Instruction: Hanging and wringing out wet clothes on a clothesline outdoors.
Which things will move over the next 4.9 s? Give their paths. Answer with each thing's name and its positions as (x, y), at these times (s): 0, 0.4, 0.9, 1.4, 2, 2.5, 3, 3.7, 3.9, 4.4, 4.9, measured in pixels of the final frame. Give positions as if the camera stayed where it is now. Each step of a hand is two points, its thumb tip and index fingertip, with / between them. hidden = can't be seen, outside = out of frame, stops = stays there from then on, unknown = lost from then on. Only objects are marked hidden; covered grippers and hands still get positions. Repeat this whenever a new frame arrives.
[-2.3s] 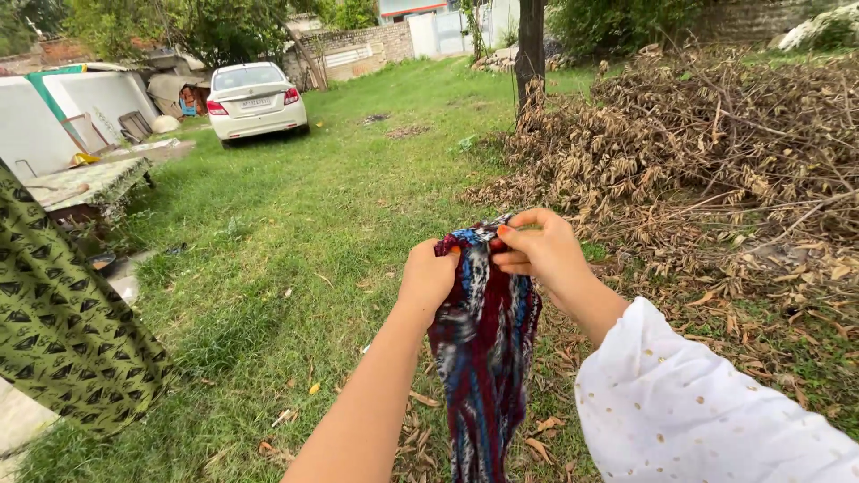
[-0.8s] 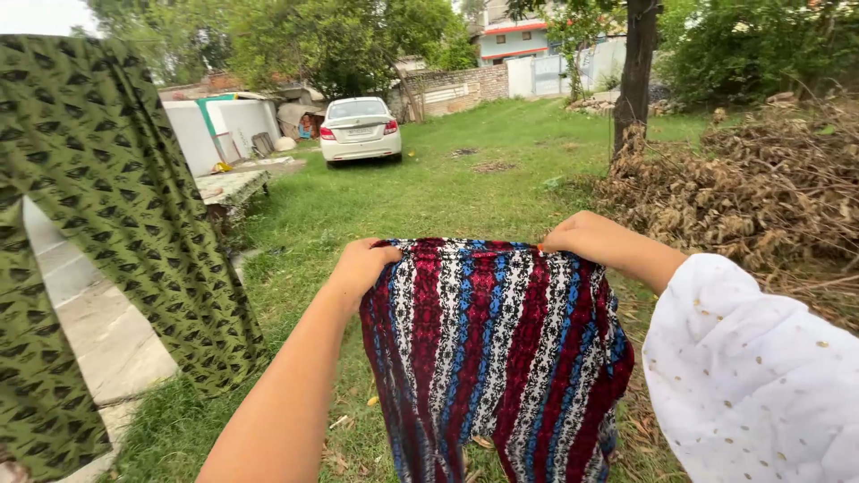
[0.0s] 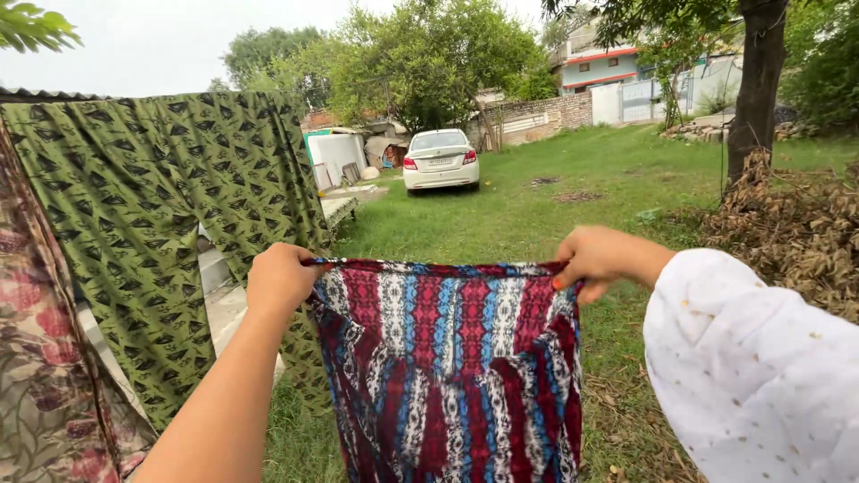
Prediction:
maroon, blue and white striped pants: (450, 389) (464, 365) (460, 338) (470, 322) (517, 239) (528, 329) (539, 330) (543, 290) (541, 324) (543, 355) (532, 269)
left hand: (320, 268)/(315, 264) (336, 265)/(326, 274) (339, 251)/(329, 245) (366, 244)/(370, 253) (426, 257)/(440, 250) (436, 267)/(446, 282) (435, 280)/(433, 283) (441, 308)/(439, 316) (433, 277)/(444, 287) (440, 263)/(439, 267) (433, 296)/(433, 298)
right hand: (561, 287)/(562, 284) (519, 215)/(522, 221) (571, 215)/(576, 209) (551, 218)/(553, 231) (589, 259)/(587, 260) (613, 234)/(607, 232) (626, 241)/(620, 247) (628, 269)/(630, 273) (641, 249)/(632, 257) (617, 243)/(610, 251) (627, 304)/(630, 304)

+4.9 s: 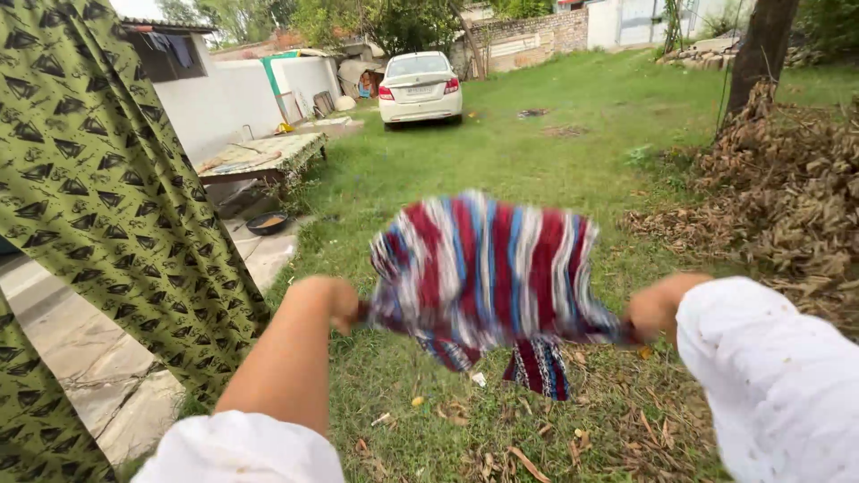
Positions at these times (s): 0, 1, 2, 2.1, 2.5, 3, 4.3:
maroon, blue and white striped pants: (490, 279) (488, 257) (489, 404) (489, 369) (455, 293) (470, 388) (483, 407)
left hand: (346, 318)/(351, 315) (367, 161)/(330, 98) (361, 284)/(371, 300) (348, 254)/(352, 259) (354, 334)/(355, 337) (337, 290)/(350, 299) (341, 337)/(353, 340)
right hand: (620, 337)/(624, 332) (658, 91)/(677, 23) (585, 255)/(568, 251) (594, 190)/(584, 187) (590, 342)/(593, 335) (602, 264)/(580, 259) (622, 296)/(617, 293)

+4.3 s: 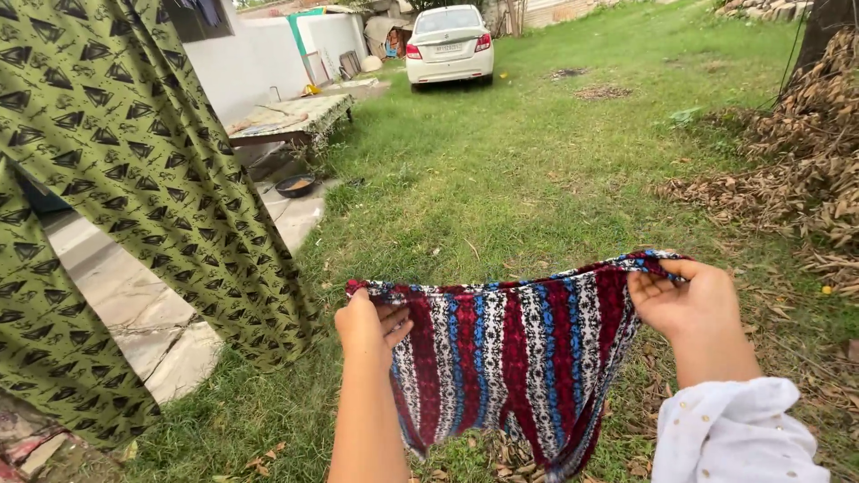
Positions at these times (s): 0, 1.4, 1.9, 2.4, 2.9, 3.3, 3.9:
maroon, blue and white striped pants: (507, 369) (514, 234) (508, 19) outside (327, 27) outside outside
left hand: (363, 292)/(376, 295) (385, 145)/(392, 153) (408, 34)/outside outside (212, 16)/outside outside outside
right hand: (667, 262)/(662, 258) (663, 121)/(662, 126) (603, 20)/(611, 16) outside (451, 6)/outside outside outside

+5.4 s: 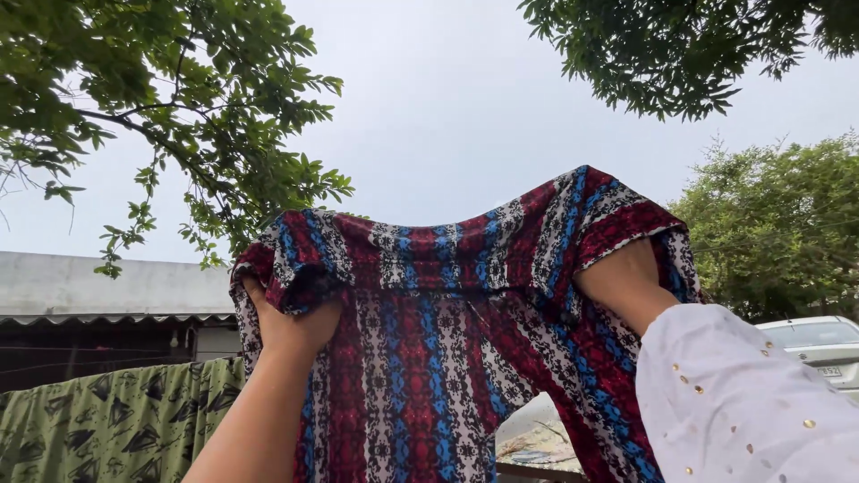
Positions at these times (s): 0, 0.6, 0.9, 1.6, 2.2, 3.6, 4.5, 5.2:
maroon, blue and white striped pants: (456, 335) (480, 453) outside outside outside outside (509, 477) (485, 453)
left hand: (337, 291)/(320, 268) (359, 379)/(350, 387) (354, 385)/(330, 387) (355, 378)/(339, 388) (451, 348)/(434, 375) (486, 329)/(467, 360) (537, 313)/(507, 320) (418, 320)/(398, 339)
right hand: (577, 271)/(577, 255) (760, 462)/(748, 433) outside (601, 378)/(622, 378) (593, 363)/(607, 365) (724, 312)/(715, 302) (605, 296)/(614, 301) (669, 293)/(661, 243)

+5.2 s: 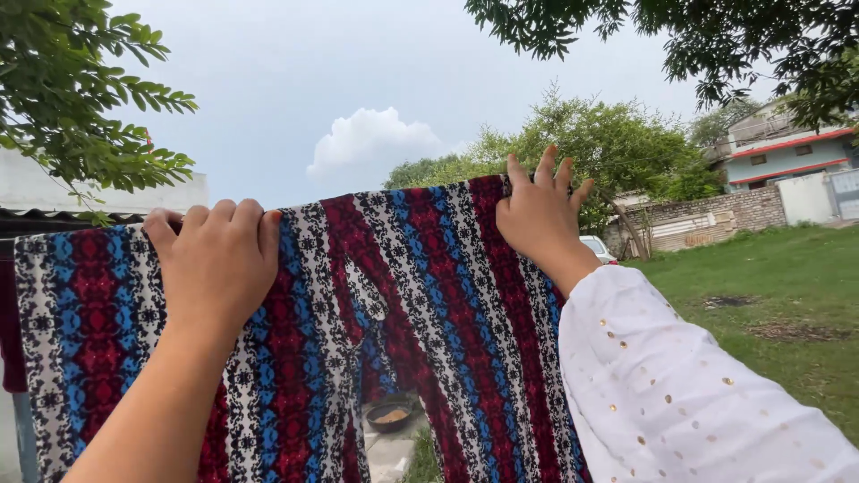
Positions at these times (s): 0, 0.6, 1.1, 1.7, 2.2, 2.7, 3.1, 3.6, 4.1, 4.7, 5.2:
maroon, blue and white striped pants: (336, 329) (413, 345) (402, 366) (405, 372) (416, 355) (398, 336) (398, 321) (402, 304) (401, 336) (473, 358) (537, 383)
left hand: (270, 206)/(248, 226) (201, 239)/(180, 268) (179, 250)/(130, 274) (143, 257)/(120, 267) (190, 217)/(161, 251) (198, 235)/(178, 255) (301, 220)/(279, 230) (426, 217)/(411, 156) (465, 347)/(467, 286) outside/(501, 474) outside
right hand: (501, 197)/(502, 156) (330, 264)/(355, 230) (336, 282)/(358, 238) (351, 290)/(365, 242) (373, 266)/(399, 233) (418, 282)/(422, 220) (431, 248)/(438, 194) (472, 246)/(477, 186) (500, 348)/(496, 296) outside outside

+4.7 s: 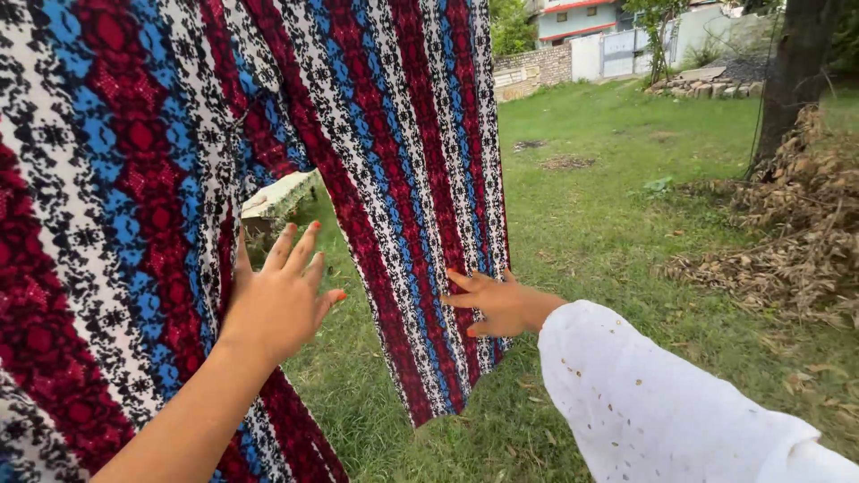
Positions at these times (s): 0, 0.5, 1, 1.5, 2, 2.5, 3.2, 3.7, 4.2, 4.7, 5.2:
maroon, blue and white striped pants: (282, 161) (351, 172) (361, 201) (361, 234) (345, 253) (306, 245) (306, 245) (306, 245) hidden hidden hidden
left hand: (338, 290)/(319, 251) (491, 270)/(467, 249) (426, 310)/(418, 295) (425, 353)/(415, 366) (407, 369)/(400, 381) (397, 419)/(384, 403) outside outside outside outside outside
right hand: (466, 330)/(439, 297) (509, 270)/(531, 228) (517, 329)/(506, 312) (528, 352)/(524, 336) (529, 362)/(523, 345) (519, 378)/(524, 355) outside outside outside outside outside

